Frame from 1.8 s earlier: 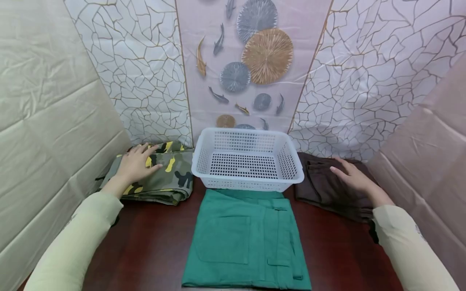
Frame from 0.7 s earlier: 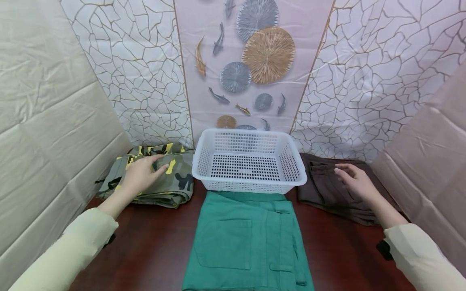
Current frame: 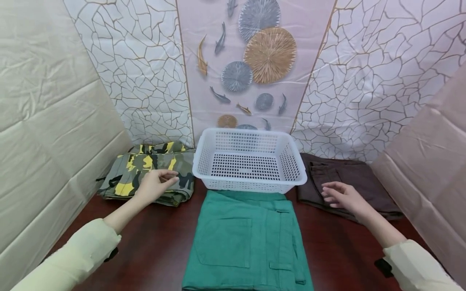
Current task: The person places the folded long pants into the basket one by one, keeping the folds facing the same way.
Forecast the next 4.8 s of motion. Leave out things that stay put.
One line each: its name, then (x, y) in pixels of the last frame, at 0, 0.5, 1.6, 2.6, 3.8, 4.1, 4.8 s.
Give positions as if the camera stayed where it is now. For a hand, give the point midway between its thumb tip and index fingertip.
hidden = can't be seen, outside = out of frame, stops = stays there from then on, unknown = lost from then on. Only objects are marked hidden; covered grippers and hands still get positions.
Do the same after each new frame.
left hand: (184, 176) (192, 189) (194, 204) (204, 211) (216, 215) (215, 213) (214, 204)
right hand: (326, 186) (316, 197) (312, 218) (303, 223) (290, 226) (291, 223) (295, 214)

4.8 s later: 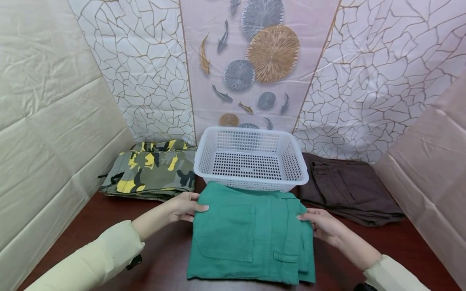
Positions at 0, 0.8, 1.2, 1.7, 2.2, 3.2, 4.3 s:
folded green pants: (253, 232) (255, 224) (258, 214) (260, 191) (260, 169) (253, 151) (251, 153)
left hand: (214, 203) (211, 191) (210, 179) (210, 155) (214, 137) (219, 124) (221, 133)
right hand: (296, 214) (306, 199) (313, 187) (318, 166) (314, 147) (301, 130) (291, 138)

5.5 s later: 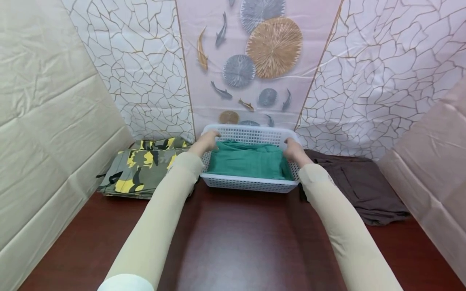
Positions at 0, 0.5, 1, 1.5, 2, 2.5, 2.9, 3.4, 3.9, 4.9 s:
left hand: (226, 144) (243, 171) (238, 177) (238, 175) (238, 174) (240, 173) (236, 166) (234, 162) (230, 160) (185, 154)
right hand: (288, 148) (265, 173) (267, 174) (268, 173) (264, 173) (266, 174) (268, 171) (274, 168) (287, 163) (307, 161)

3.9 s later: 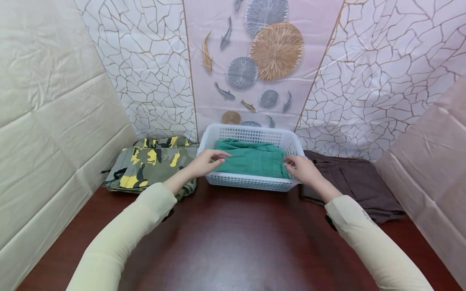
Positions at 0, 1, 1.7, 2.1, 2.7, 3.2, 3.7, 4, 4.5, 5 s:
folded yellow camouflage pants: (154, 166) (154, 166) (154, 168) (154, 168) (152, 170) (147, 181) (145, 191) (145, 197) (153, 205) (161, 213)
left hand: (233, 158) (188, 152) (184, 160) (184, 164) (184, 170) (179, 181) (173, 195) (172, 203) unknown
right hand: (287, 162) (306, 161) stops

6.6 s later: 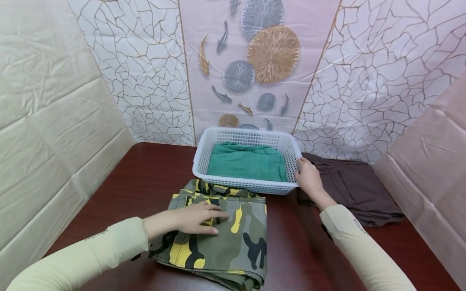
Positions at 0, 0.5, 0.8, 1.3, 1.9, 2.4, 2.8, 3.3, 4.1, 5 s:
folded yellow camouflage pants: (213, 232) (214, 232) (225, 234) hidden hidden (237, 235) stops
left hand: (228, 223) (215, 236) (226, 237) unknown
right hand: (302, 164) (302, 164) (302, 164) (302, 164) (302, 163) (305, 162) (315, 173) (313, 193) (299, 218) (285, 224)

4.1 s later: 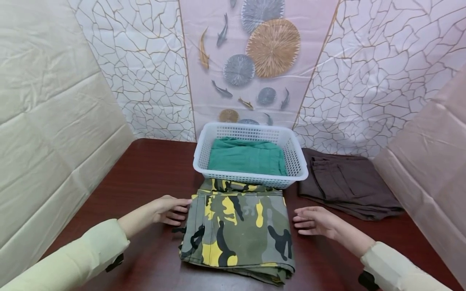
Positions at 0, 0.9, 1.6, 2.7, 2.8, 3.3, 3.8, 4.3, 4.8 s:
folded yellow camouflage pants: (238, 229) (238, 229) (239, 228) (241, 222) (241, 221) (242, 212) (245, 201) (246, 195) (247, 184)
left hand: (195, 203) (201, 210) (198, 208) (201, 200) (201, 199) (201, 192) (200, 180) (200, 173) (201, 162)
right hand: (299, 212) (285, 218) (281, 215) (288, 206) (288, 206) (292, 198) (299, 186) (305, 178) (308, 166)

